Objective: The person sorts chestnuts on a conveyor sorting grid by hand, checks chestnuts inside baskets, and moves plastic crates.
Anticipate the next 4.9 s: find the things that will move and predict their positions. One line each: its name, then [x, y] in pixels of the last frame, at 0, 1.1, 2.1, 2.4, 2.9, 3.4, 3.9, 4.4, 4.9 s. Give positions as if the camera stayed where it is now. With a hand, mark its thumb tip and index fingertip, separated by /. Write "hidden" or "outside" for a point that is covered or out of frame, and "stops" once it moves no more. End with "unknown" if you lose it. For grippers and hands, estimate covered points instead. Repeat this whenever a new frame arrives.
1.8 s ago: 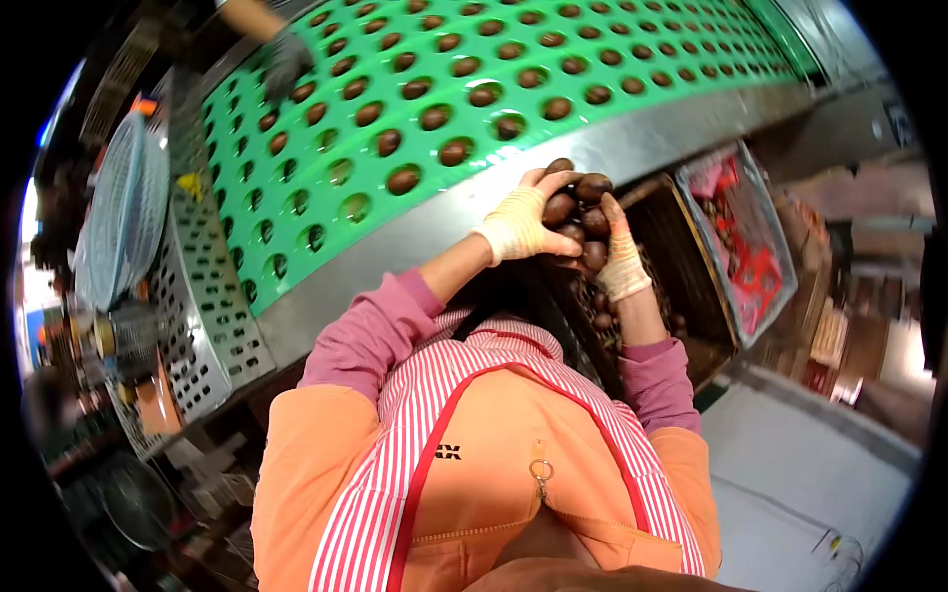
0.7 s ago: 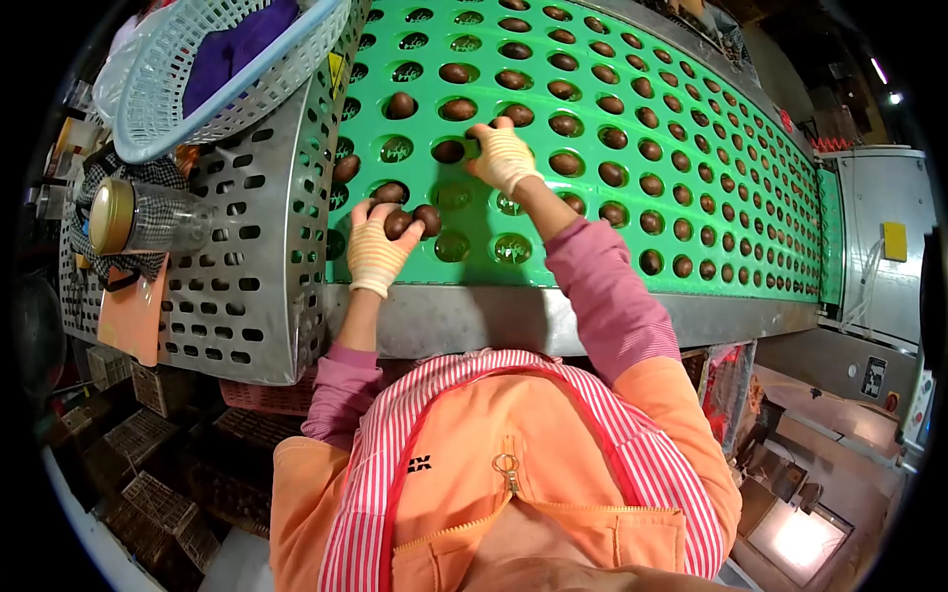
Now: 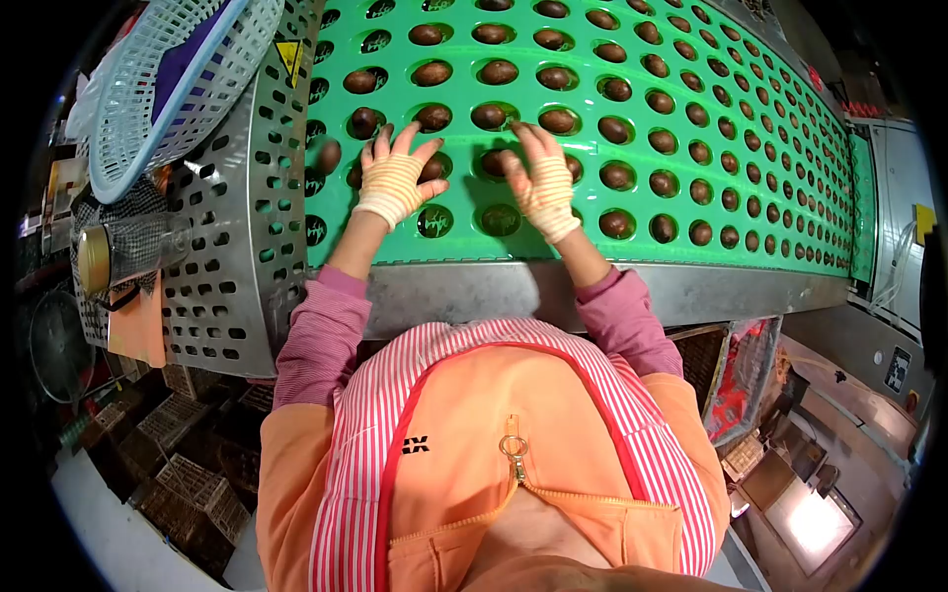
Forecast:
left hand: [441, 184]/[435, 143] [358, 163]/[350, 132] [375, 177]/[360, 149] [377, 129]/[376, 111] [378, 91]/[362, 70] [532, 260]/[543, 215] [528, 248]/[537, 221] [517, 238]/[531, 227] [454, 185]/[460, 166]
right hand: [504, 157]/[516, 124] [561, 248]/[571, 230] [564, 246]/[575, 228] [565, 244]/[577, 228] [572, 247]/[580, 229] [596, 273]/[627, 253] [599, 272]/[615, 259] stops

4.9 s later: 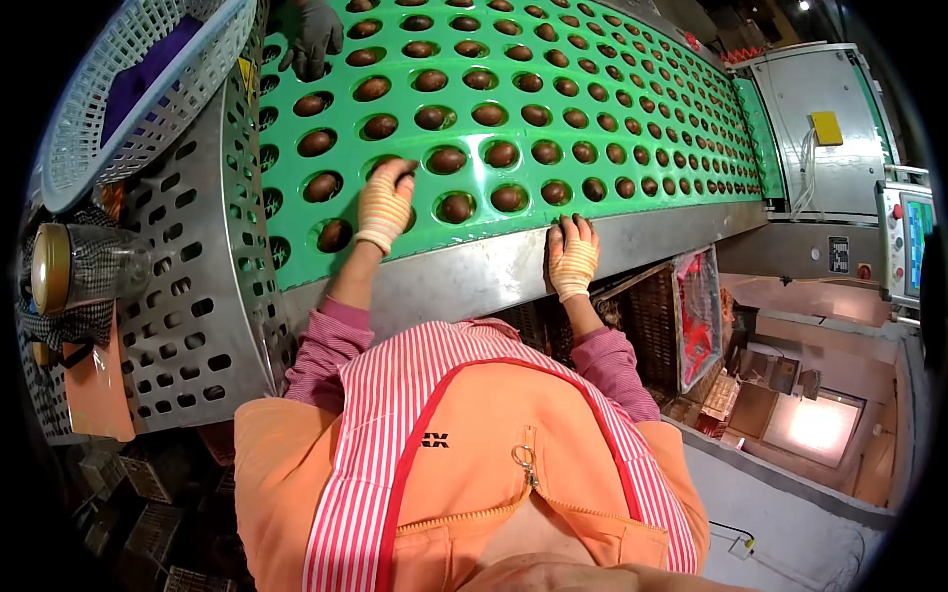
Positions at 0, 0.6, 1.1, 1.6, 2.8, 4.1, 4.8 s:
left hand: [411, 178]/[413, 162] [483, 198]/[465, 181] [530, 187]/[535, 158] [544, 221]/[558, 193] [620, 271]/[635, 254] [565, 341]/[567, 335] [595, 304]/[590, 280]
right hand: [554, 230]/[565, 218] [554, 232]/[566, 218] [558, 232]/[571, 220] [574, 235]/[585, 227] [598, 377]/[610, 369] [564, 368]/[564, 352] [614, 366]/[605, 366]

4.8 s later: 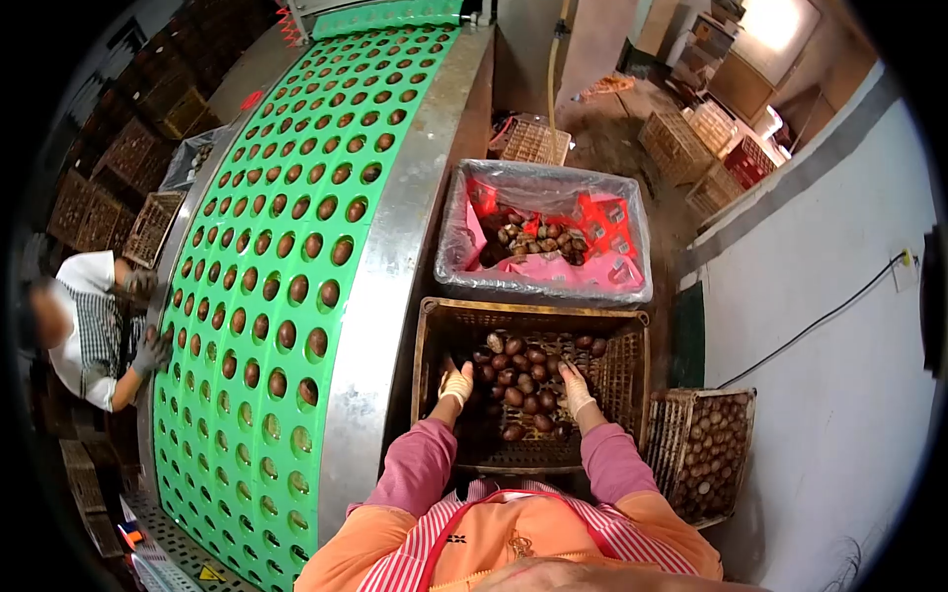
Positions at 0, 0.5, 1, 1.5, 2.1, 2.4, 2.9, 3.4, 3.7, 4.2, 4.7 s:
double handful of brown chestnuts: [508, 363] [507, 363] [498, 364] [494, 354] [496, 351] [496, 347] [501, 361] [314, 410] [258, 485] [232, 482] hidden
left hand: [469, 363]/[445, 353] [453, 344]/[459, 350] [452, 345]/[474, 349] [463, 337]/[476, 345] [492, 331]/[471, 332] [498, 337]/[477, 328] [506, 358]/[474, 331] [314, 407]/[282, 384] [248, 482]/[235, 471] [238, 476]/[220, 461] [221, 407]/[209, 388]
right hand: [560, 362]/[566, 361] [545, 347]/[544, 355] [542, 339]/[522, 347] [521, 329]/[506, 343] [514, 324]/[496, 348] [512, 321]/[495, 340] [521, 328]/[500, 349] [313, 365]/[309, 389] [237, 463]/[249, 462] [261, 381]/[248, 369] [200, 375]/[201, 347]

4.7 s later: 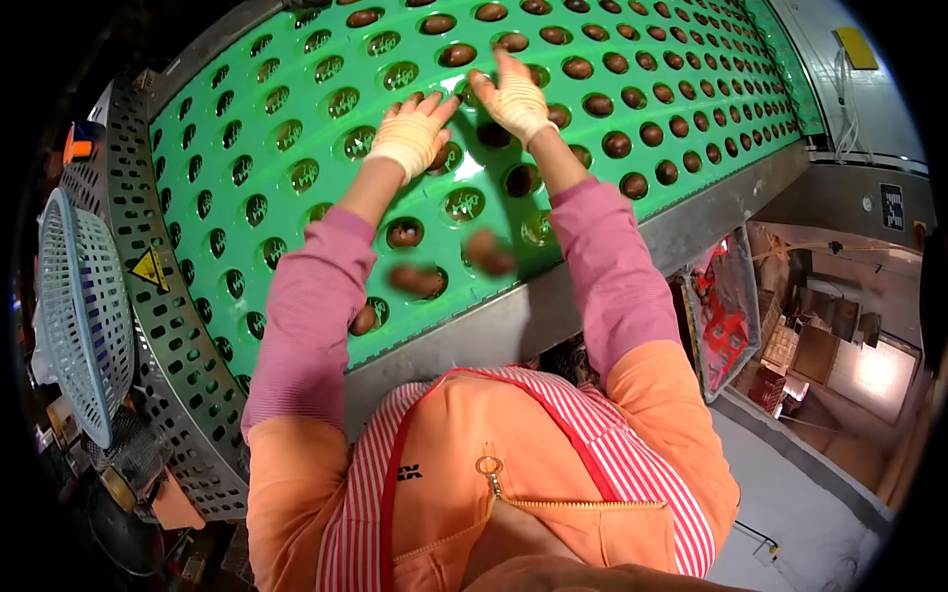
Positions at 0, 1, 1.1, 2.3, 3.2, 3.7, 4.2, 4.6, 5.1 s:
small handful of brown chestnuts: hidden hidden hidden hidden [603, 338] [617, 325] [661, 360] [300, 321] [282, 252]
small handful of brown chestnuts: hidden hidden hidden hidden [620, 363] [616, 357] [642, 368] [587, 309] [350, 227]
left hand: [444, 131]/[451, 96] [492, 247]/[498, 212] [492, 276]/[501, 249] [499, 244]/[485, 201] [587, 350]/[604, 345] [600, 338]/[615, 335] [679, 367]/[674, 350] [327, 332]/[303, 298] [298, 264]/[276, 234]
right hand: [469, 79]/[493, 52] [560, 245]/[565, 226] [561, 268]/[567, 250] [556, 278]/[567, 260] [605, 373]/[616, 356] [603, 376]/[612, 359] [660, 362]/[650, 351] [577, 320]/[578, 283] [339, 265]/[340, 225]

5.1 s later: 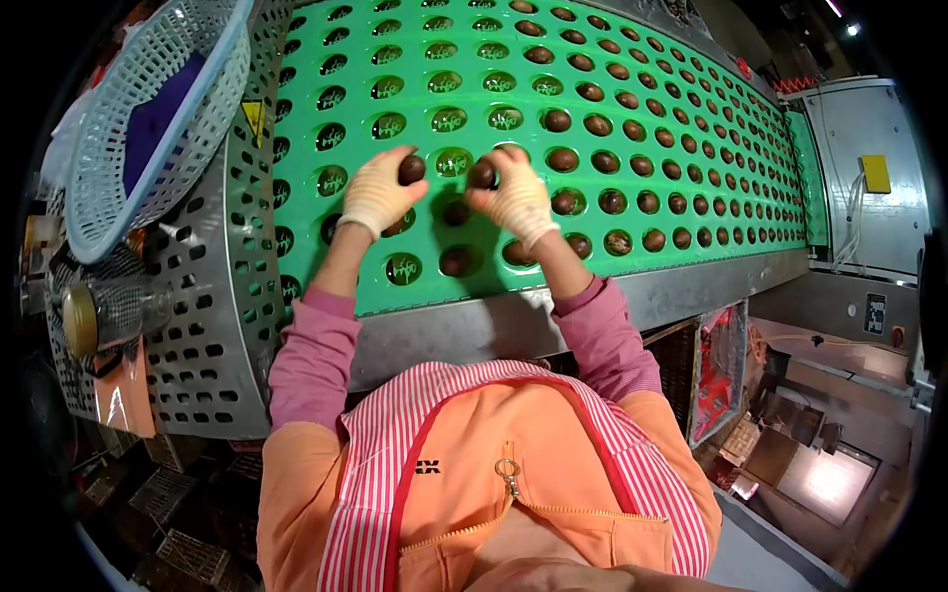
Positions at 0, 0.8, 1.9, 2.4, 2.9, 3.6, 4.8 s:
small handful of brown chestnuts: [407, 170] [451, 118] hidden hidden hidden hidden hidden
handful of dark brown chestnuts: hidden hidden hidden [612, 405] [604, 398] [605, 361] [615, 333]
handful of dark brown chestnuts: [644, 420] [644, 420] [644, 420] [645, 416] [633, 408] [631, 374] [646, 360]
left hand: [422, 185]/[408, 153] [448, 131]/[461, 113] [659, 352]/[664, 342] [599, 403]/[601, 417] [595, 403]/[594, 413] [597, 368]/[605, 369] [638, 334]/[641, 309]
right hand: [468, 198]/[481, 168] [571, 104]/[558, 115] [671, 400]/[668, 394] [646, 411]/[650, 413] [624, 410]/[633, 398] [626, 376]/[634, 368] [671, 355]/[645, 335]

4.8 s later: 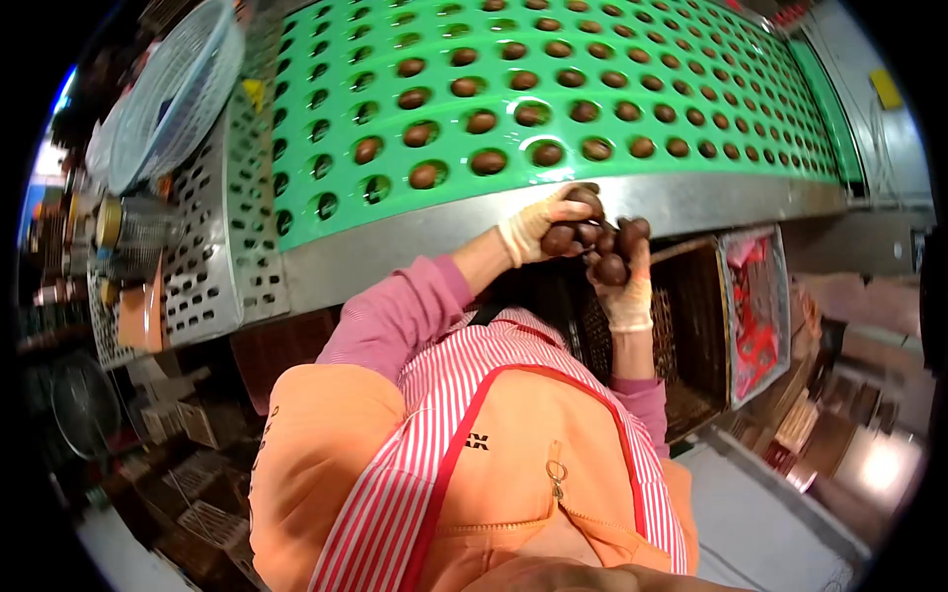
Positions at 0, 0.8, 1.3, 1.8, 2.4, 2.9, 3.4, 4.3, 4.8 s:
handful of dark brown chestnuts: [573, 222] [314, 168] [325, 135] hidden hidden hidden hidden hidden hidden
handful of dark brown chestnuts: [618, 252] [322, 100] [284, 73] hidden hidden hidden hidden hidden hidden
few brown chestnuts: hidden hidden hidden hidden hidden [652, 359] [644, 347] [667, 341] [665, 330]
left hand: [585, 207]/[597, 189] [317, 150]/[305, 148] [330, 136]/[320, 125] [257, 110]/[270, 112] [495, 154]/[524, 145] [565, 246]/[581, 212] [566, 250]/[582, 217] [566, 248]/[572, 216] [665, 304]/[658, 297]
right hand: [647, 240]/[617, 227] [339, 101]/[353, 99] [310, 90]/[310, 80] [328, 50]/[322, 72] [624, 187]/[586, 194] [701, 359]/[702, 359] [621, 342]/[639, 332] [671, 329]/[677, 329] [721, 343]/[717, 321]

